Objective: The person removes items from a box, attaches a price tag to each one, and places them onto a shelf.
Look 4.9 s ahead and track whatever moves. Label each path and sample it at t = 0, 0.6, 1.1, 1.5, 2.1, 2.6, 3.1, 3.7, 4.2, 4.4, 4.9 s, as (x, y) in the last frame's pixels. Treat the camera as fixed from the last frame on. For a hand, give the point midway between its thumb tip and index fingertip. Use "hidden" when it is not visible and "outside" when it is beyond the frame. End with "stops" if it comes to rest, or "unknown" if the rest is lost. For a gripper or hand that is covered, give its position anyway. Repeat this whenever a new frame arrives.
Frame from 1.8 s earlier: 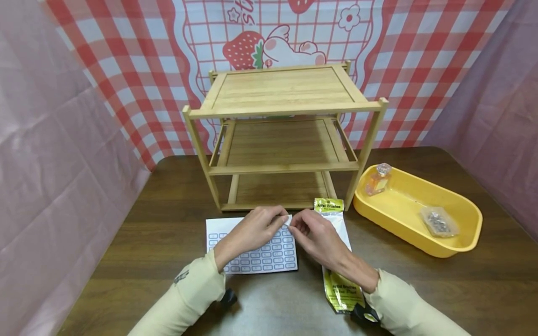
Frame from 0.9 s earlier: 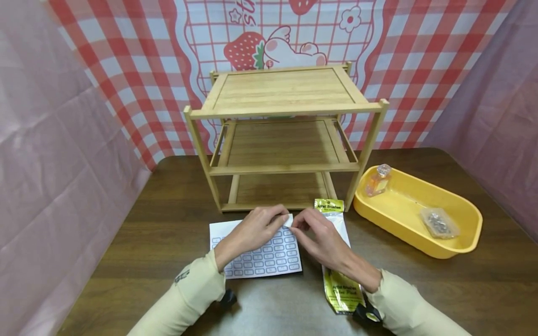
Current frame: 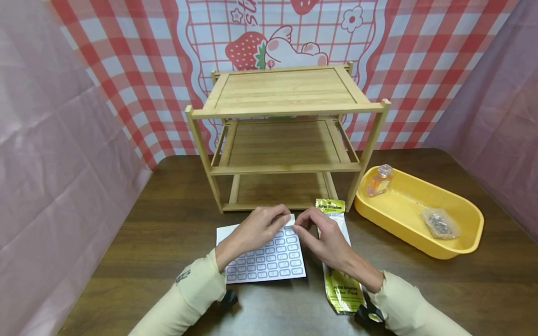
small blue-bordered price sticker: (291, 226) (292, 220) (292, 221) (292, 222) (297, 222) (300, 222) (301, 224) (300, 233) (299, 238) (300, 238) (302, 233)
left hand: (296, 217) (297, 219) (297, 220) (297, 220) (259, 222) (239, 226) (236, 222) (238, 227) stops
right hand: (300, 227) (303, 222) (304, 222) (303, 223) (308, 223) (311, 224) (312, 225) (309, 231) (308, 235) (309, 235) (312, 233)

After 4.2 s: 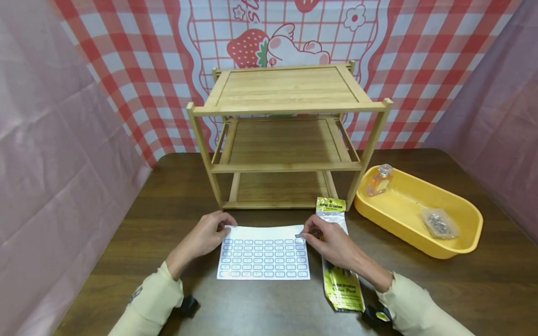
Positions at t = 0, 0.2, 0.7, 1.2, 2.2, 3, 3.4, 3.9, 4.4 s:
small blue-bordered price sticker: (299, 236) (299, 236) (302, 232) (300, 230) (299, 231) (314, 236) (320, 238) (329, 245) (333, 253)
left hand: (239, 228) (239, 228) (239, 229) (272, 227) (300, 230) (314, 233) (322, 235) (329, 241) (332, 249)
right hand: (308, 234) (308, 234) (312, 231) (311, 231) (309, 232) (323, 235) (331, 237) (338, 242) (342, 250)

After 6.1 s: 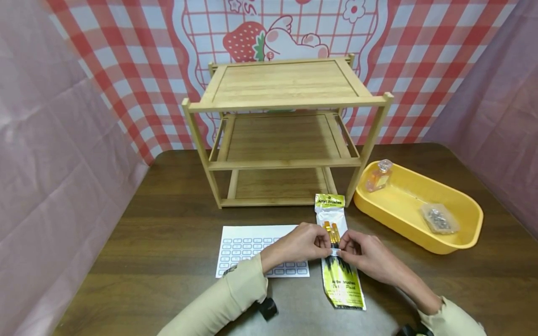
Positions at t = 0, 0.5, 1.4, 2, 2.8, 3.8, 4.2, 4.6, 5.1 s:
left hand: (333, 251) (333, 251) (332, 251) (325, 232) (322, 227) (319, 230) (323, 225) (325, 225) (329, 216)
right hand: (343, 251) (345, 252) (344, 251) (351, 240) (352, 238) (352, 238) (354, 235) (354, 235) (357, 225)

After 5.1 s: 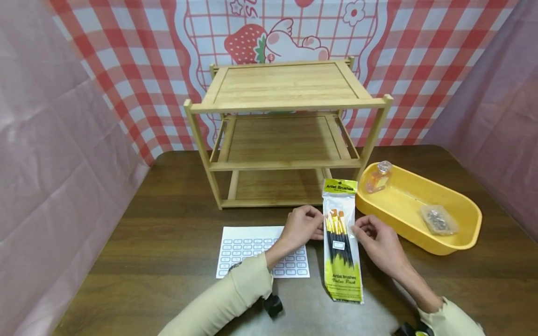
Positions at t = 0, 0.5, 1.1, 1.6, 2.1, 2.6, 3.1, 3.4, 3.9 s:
small blue-bordered price sticker: (339, 245) (339, 244) (339, 235) (338, 232) (338, 228) (342, 223) (348, 215) (354, 209) (359, 200)
pack of artist brushes: (341, 240) (340, 237) (341, 226) (342, 223) (341, 219) (345, 213) (352, 203) (359, 197) (365, 187)
left hand: (329, 217) (334, 217) (334, 208) (334, 205) (332, 201) (314, 194) (279, 185) (262, 184) (231, 177)
right hand: (357, 226) (358, 226) (351, 234) (348, 238) (348, 236) (352, 231) (356, 223) (362, 216) (367, 209)

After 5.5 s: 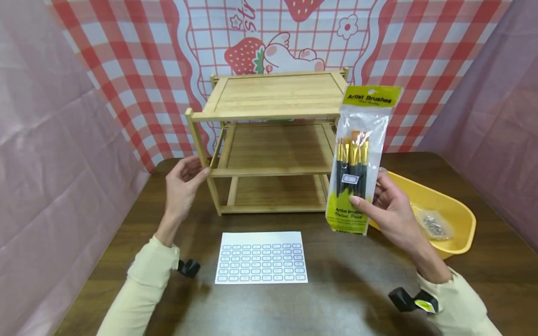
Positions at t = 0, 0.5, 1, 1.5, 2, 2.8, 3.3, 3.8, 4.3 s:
small blue-bordered price sticker: (351, 179) (350, 171) (344, 150) (341, 131) (334, 112) (322, 84) (314, 68) (307, 62) (301, 59)
pack of artist brushes: (357, 163) (357, 155) (353, 131) (349, 109) (342, 89) (330, 60) (321, 44) (314, 39) (307, 41)
right hand: (358, 184) (357, 178) (352, 157) (348, 140) (343, 122) (332, 98) (324, 84) (318, 77) (312, 73)

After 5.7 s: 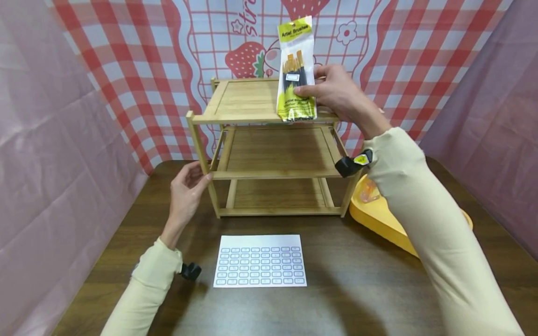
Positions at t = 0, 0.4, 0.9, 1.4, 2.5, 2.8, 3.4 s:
small blue-bordered price sticker: (293, 77) (290, 84) (287, 92) stops
pack of artist brushes: (297, 70) (294, 78) (290, 87) stops
right hand: (303, 88) (302, 92) (301, 95) (304, 92) (342, 114) (352, 131) (363, 158)

